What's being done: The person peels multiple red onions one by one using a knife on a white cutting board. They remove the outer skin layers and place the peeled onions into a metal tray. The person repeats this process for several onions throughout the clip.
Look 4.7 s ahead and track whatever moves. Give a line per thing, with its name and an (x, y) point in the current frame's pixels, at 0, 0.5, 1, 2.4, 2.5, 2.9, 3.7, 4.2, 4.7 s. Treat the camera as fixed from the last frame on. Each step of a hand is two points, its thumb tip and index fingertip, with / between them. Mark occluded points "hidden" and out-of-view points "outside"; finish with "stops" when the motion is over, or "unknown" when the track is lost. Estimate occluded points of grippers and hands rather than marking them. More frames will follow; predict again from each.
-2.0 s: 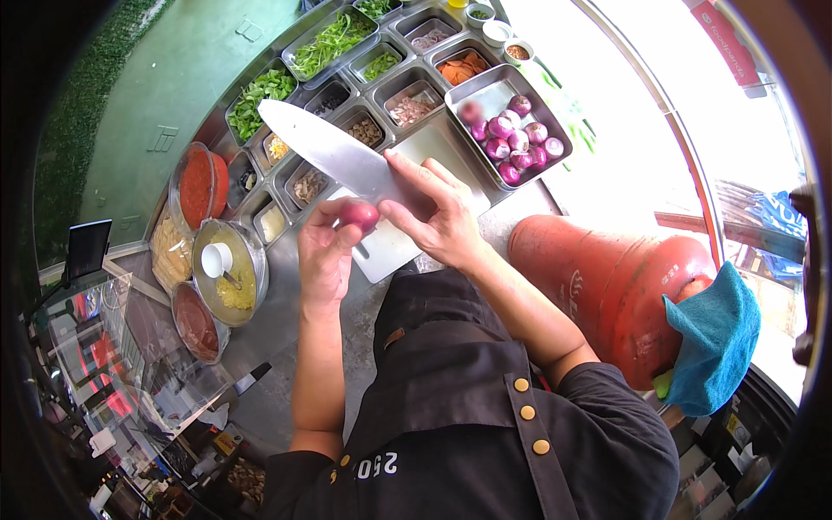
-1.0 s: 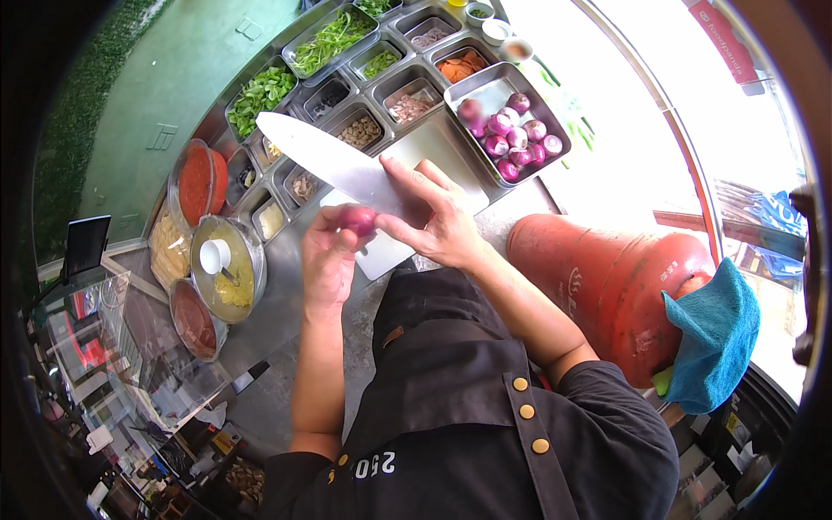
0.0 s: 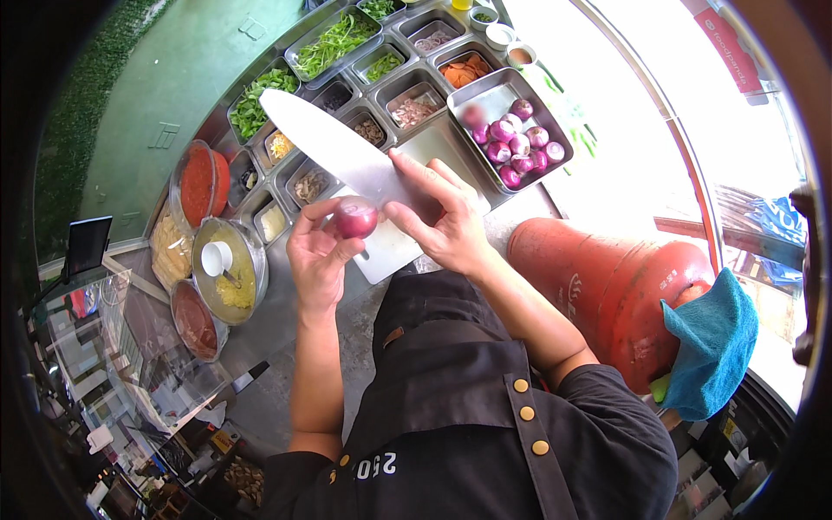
large kitchen knife with red handle: (354, 156) (342, 166) (352, 162) (352, 166) (353, 166) (367, 147) (338, 183) (334, 172) (335, 174)
left hand: (361, 244)/(336, 198) (361, 242)/(339, 197) (368, 236)/(344, 200) (369, 237)/(348, 200) (370, 236)/(348, 200) (355, 238)/(345, 204) (333, 246)/(351, 191) (313, 246)/(343, 197) (323, 248)/(344, 194)
right hand: (387, 215)/(394, 153) (385, 215)/(387, 153) (386, 214)/(387, 157) (384, 222)/(392, 159) (382, 224)/(392, 160) (386, 233)/(407, 150) (370, 254)/(388, 167) (377, 230)/(394, 156) (378, 228)/(390, 158)

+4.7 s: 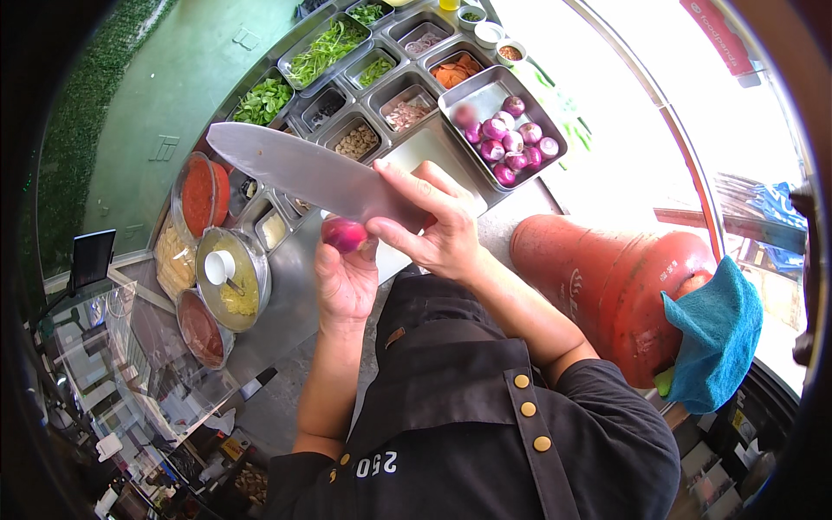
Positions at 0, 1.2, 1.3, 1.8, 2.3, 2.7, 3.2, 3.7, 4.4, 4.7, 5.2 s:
large kitchen knife with red handle: (325, 181) (333, 166) (327, 179) (352, 153) (335, 189) (359, 157) (350, 177) (386, 148) (346, 187) (365, 189) (353, 181)
red onion: (343, 234) (344, 230) (340, 230) (342, 222) (340, 230) (357, 237) (360, 238) (355, 235) (361, 235) (360, 226) (359, 228)
left hand: (318, 253)/(337, 199) (322, 251)/(338, 211) (325, 246)/(335, 203) (335, 247)/(322, 210) (362, 232)/(343, 200) (322, 235)/(361, 199) (351, 232)/(366, 201) (345, 238)/(368, 212) (327, 212)/(373, 225) (324, 208)/(371, 212) (332, 209)/(370, 210)
right hand: (370, 232)/(377, 162) (366, 221)/(377, 160) (366, 228)/(373, 168) (369, 230)/(391, 146) (368, 233)/(374, 179) (384, 212)/(388, 168) (380, 233)/(386, 188) (396, 220)/(414, 152) (376, 231)/(377, 184) (392, 240)/(395, 189) (371, 227)/(381, 179)

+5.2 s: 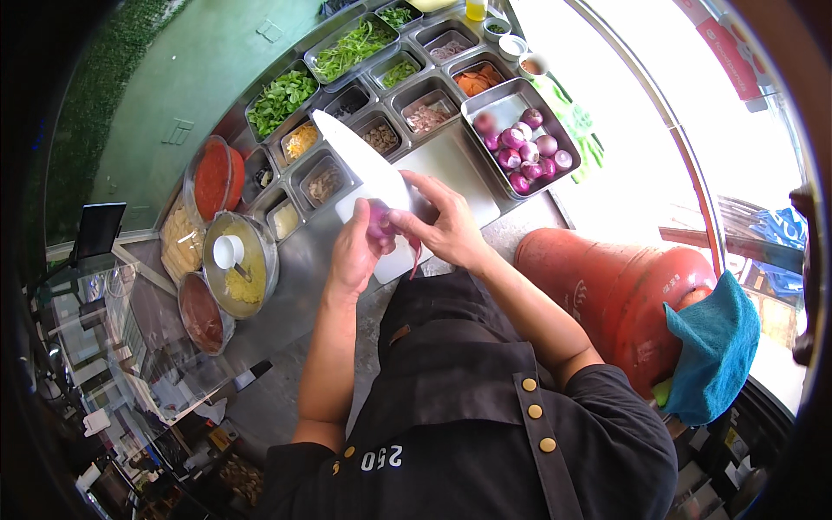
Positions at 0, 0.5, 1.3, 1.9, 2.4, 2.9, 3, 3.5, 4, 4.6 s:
large kitchen knife with red handle: (377, 174) (400, 169) (384, 163) (356, 187) (366, 176) (367, 184) (365, 188) (374, 176) stops
red onion: (378, 221) (347, 209) (365, 224) (370, 229) (371, 223) (377, 225) (377, 226) (378, 219) stops
left hand: (353, 200)/(390, 205) (318, 204)/(350, 190) (336, 213)/(374, 199) (337, 213)/(369, 204) (342, 209)/(374, 205) (350, 213)/(380, 206) (351, 212)/(380, 204) (348, 207)/(381, 195) (355, 208)/(384, 199) (357, 205)/(389, 197)
right hand: (392, 220)/(404, 175) (408, 212)/(418, 180) (415, 206)/(419, 169) (392, 222)/(391, 176) (396, 218)/(397, 171) (391, 228)/(401, 175) (388, 230)/(398, 179) (389, 238)/(408, 168) (389, 236)/(404, 173) (397, 216)/(408, 172)

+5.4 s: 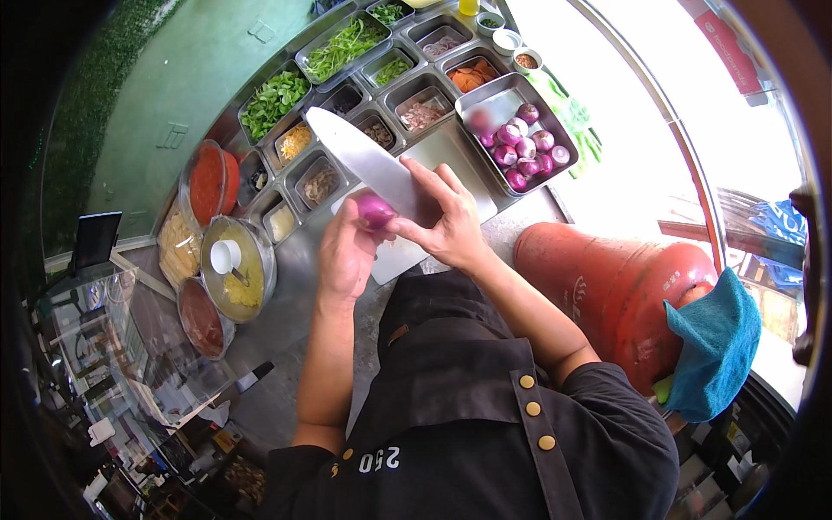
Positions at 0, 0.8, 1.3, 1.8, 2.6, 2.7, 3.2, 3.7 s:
large kitchen knife with red handle: (377, 169) (402, 176) (426, 181) (459, 212) (415, 231) (421, 221) (419, 217) (407, 223)
red onion: (374, 212) (355, 209) (507, 144) (507, 134) stops
red onion: (478, 121) (478, 121) (478, 121) (413, 170) (327, 247) (342, 253) (392, 230) (390, 231)
left hand: (343, 201)/(375, 187) (345, 203)/(342, 197) (515, 158)/(516, 137) (476, 128)/(492, 113) (319, 236)/(327, 225) (334, 245)/(340, 235) (401, 236)/(394, 220) (401, 237)/(393, 223)
right hand: (389, 226)/(407, 162) (410, 205)/(424, 185) (429, 216)/(448, 197) (463, 241)/(460, 216) (446, 260)/(437, 237) (453, 251)/(447, 227) (435, 257)/(442, 237) (427, 260)/(434, 257)

